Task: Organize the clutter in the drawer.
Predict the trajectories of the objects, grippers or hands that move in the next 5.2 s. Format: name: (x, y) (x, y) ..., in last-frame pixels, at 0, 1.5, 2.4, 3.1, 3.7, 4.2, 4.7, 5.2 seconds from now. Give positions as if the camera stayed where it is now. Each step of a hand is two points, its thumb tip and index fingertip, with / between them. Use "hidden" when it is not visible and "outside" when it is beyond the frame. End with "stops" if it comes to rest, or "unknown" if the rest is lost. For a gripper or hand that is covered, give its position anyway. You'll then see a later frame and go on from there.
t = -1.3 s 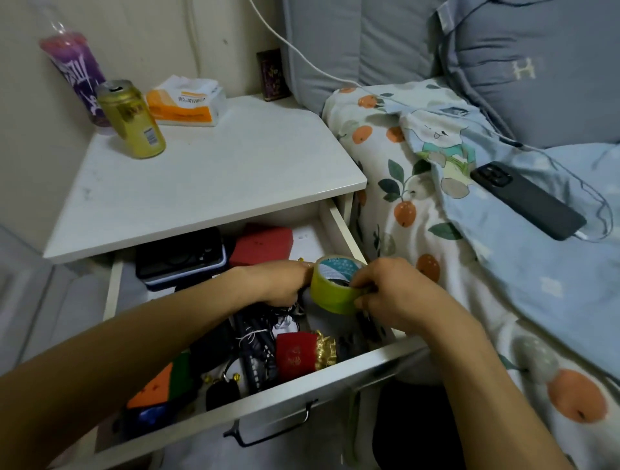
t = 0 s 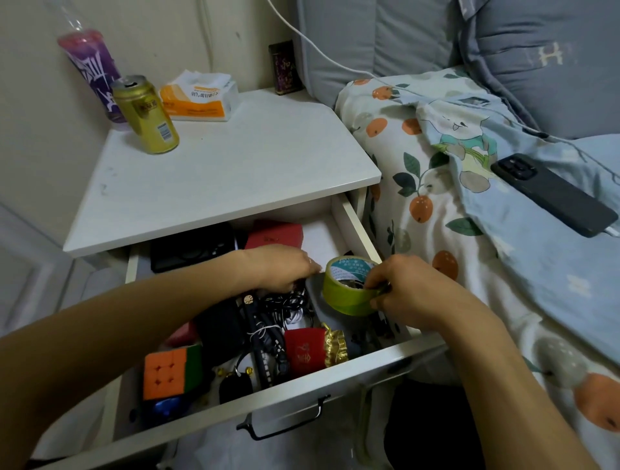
yellow-green tape roll: (350, 285) (328, 254) (313, 218) (313, 218) (313, 218) (317, 224) (312, 226) (311, 226)
red box: (274, 235) (259, 235) stops
long slim black case: hidden (370, 310) (366, 299) (350, 261) (353, 265) (340, 238) (334, 237) (335, 228)
left hand: (290, 271)/(315, 264) (320, 268)/(322, 261) (346, 261)/(353, 257) (342, 249)/(342, 248) (332, 257)/(336, 259) (311, 239)/(314, 235) (304, 240)/(310, 239) (305, 239)/(316, 231)
right hand: (374, 296)/(358, 294) (351, 264)/(335, 249) (390, 264)/(381, 257) (388, 265)/(382, 256) (386, 266)/(381, 255) (349, 273)/(349, 262) (329, 265)/(334, 255) (338, 254)/(337, 249)

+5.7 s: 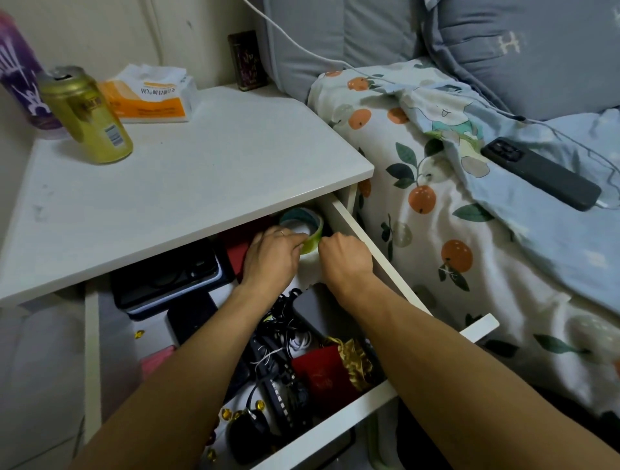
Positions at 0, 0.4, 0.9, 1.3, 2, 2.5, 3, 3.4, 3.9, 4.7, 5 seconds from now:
gray phone case: (323, 313) (323, 313) (323, 313) (323, 313) (288, 348) (229, 298) (179, 285) (161, 274) stops
long slim black case: (327, 229) (331, 232) (332, 237) (341, 259) stops
left hand: (296, 245)/(306, 232) (295, 247)/(306, 234) (292, 254)/(305, 236) (318, 282)/(322, 269) (273, 332)/(286, 319) (195, 325)/(197, 313) (151, 348)/(130, 300) (150, 368)/(141, 333) (159, 360)/(154, 331) (176, 351)/(167, 325) (180, 348)/(170, 321)
right hand: (333, 251)/(330, 250) (335, 261)/(331, 261) (327, 271)/(325, 262) (368, 284)/(349, 274) (307, 360)/(289, 328) (243, 313)/(244, 305) (225, 291)/(214, 283) (209, 276)/(192, 266) (212, 276)/(195, 267) (199, 273)/(203, 266) (190, 281)/(199, 265)

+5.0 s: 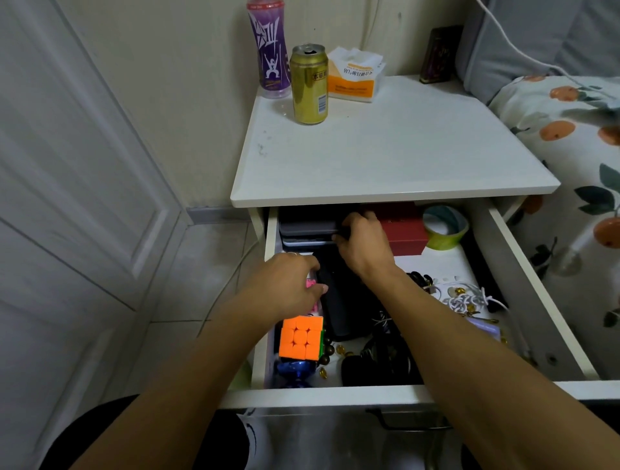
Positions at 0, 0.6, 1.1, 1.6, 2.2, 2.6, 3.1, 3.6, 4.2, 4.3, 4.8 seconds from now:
black rectangular power bank: (344, 296) (344, 296) (344, 296) (344, 296) (344, 296) (344, 296) (344, 296) (344, 296) (330, 276) (332, 278) (326, 281)
multicolored Rubik's cube: (301, 338) (301, 338) (301, 338) (301, 338) (301, 338) (301, 338) (301, 338) (296, 345) (310, 300) (312, 292) (310, 320)
red and gold pouch: (446, 357) (446, 357) (446, 357) (446, 357) (459, 371) (462, 290) (475, 301) stops
black hair iron with bundled cord: (388, 337) (394, 318) (382, 337) (393, 325) (392, 326) (405, 339) (402, 323) (388, 328) (415, 332) stops
tangled white cable: (466, 300) (466, 300) (488, 307) (471, 259) (447, 264) stops
pale blue packet: (485, 329) (485, 329) (485, 329) (485, 329) (485, 329) (480, 336) (459, 357) stops
left hand: (327, 282)/(319, 260) (393, 301)/(398, 286) (414, 322)/(442, 298) (408, 302)/(413, 283) (389, 323)/(410, 288) (403, 341)/(425, 315) (397, 326)/(414, 299) (328, 343)/(334, 286) (313, 311)/(316, 282) (315, 299)/(313, 273) (307, 338)/(309, 308)
right hand: (338, 235)/(346, 226) (442, 284)/(434, 273) (511, 322)/(484, 296) (495, 301)/(478, 294) (410, 343)/(423, 335) (452, 302)/(447, 293) (422, 315)/(406, 290) (363, 322)/(348, 287) (351, 308)/(351, 290) (341, 317)/(340, 286) (325, 325)/(344, 280)

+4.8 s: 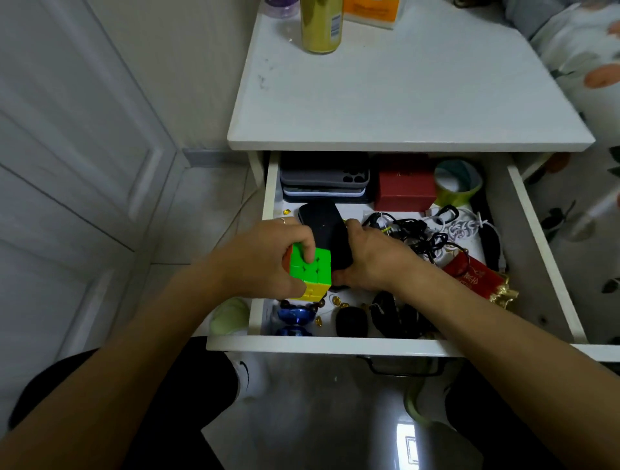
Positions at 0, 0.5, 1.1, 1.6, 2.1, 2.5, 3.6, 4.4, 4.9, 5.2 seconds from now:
black rectangular power bank: (326, 234) (360, 237) (417, 243) (429, 219) (452, 215) (459, 213) (323, 219) (344, 217) stops
multicolored Rubik's cube: (309, 272) (302, 292) stops
small pink cube: hidden hidden hidden hidden (315, 236) (320, 241) (340, 257) stops
left hand: (305, 290)/(309, 261) (310, 235)/(313, 219) (335, 257)/(324, 243) (343, 250)/(347, 225) (369, 250)/(366, 226) (350, 244)/(345, 219) (349, 278)/(351, 251) (321, 220)/(326, 198) (310, 222)/(318, 208) (324, 234)/(343, 219)
right hand: (324, 278)/(345, 234) (377, 273)/(390, 235) (426, 277)/(437, 232) (440, 257)/(448, 230) (459, 251)/(471, 215) (466, 249)/(479, 211) (359, 237)/(348, 206) (363, 231)/(368, 207) (375, 225)/(368, 219) (380, 221)/(366, 207)

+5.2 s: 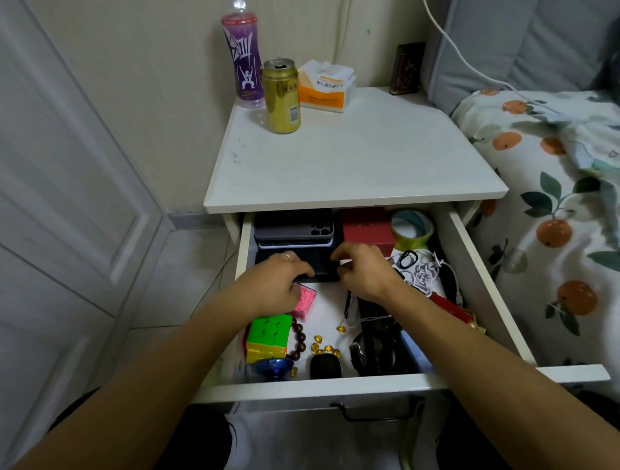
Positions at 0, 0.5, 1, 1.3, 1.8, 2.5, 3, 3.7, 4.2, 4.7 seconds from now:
black rectangular power bank: (312, 263) (298, 266) stops
small pink cube: (303, 301) (320, 314) (323, 324) (333, 320) (324, 306) stops
black hair iron with bundled cord: (378, 328) (375, 333) (372, 317) (376, 313) (400, 319) (398, 339) (391, 340) (374, 348) stops
tangled white cable: (421, 273) (421, 273) (421, 273) (421, 273) (421, 273) (421, 273) (402, 293) (397, 305) (403, 311) (409, 316)
left hand: (295, 284)/(312, 268) (316, 317)/(328, 288) (341, 301)/(346, 278) (342, 336)/(348, 304) (386, 303)/(375, 297) (390, 297)/(393, 278) (364, 317)/(393, 323) (367, 310)/(384, 314) (385, 316)/(398, 318) (386, 314)/(408, 313)
right hand: (345, 268)/(333, 256) (362, 289)/(347, 279) (378, 308)/(365, 286) (372, 325)/(379, 286) (439, 303)/(422, 275) (426, 310)/(422, 305) (402, 293)/(399, 277) (401, 303)/(406, 290) (410, 304)/(419, 305) (425, 283)/(424, 270)

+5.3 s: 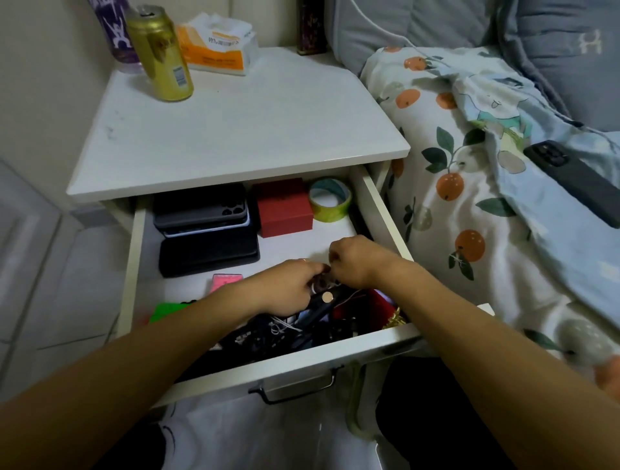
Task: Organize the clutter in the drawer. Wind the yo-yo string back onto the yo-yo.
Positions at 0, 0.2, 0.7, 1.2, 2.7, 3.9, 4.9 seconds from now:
multicolored Rubik's cube: (168, 312) (168, 312) (176, 330) (192, 325) (279, 244) (273, 239) (269, 242)
small pink cube: (226, 283) (226, 283) (226, 283) (226, 283) (307, 239) (300, 233) (298, 234)
left hand: (301, 286)/(320, 283) (279, 281)/(302, 270) (187, 319)/(194, 292) (192, 340)/(215, 301) (278, 252)/(285, 214) (273, 254)/(267, 212) (208, 307)/(225, 300)
right hand: (326, 269)/(333, 263) (319, 281)/(312, 285) (307, 263)/(308, 243) (298, 284)/(305, 270) (302, 242)/(306, 232) (301, 244)/(308, 243) (281, 288)/(264, 286)

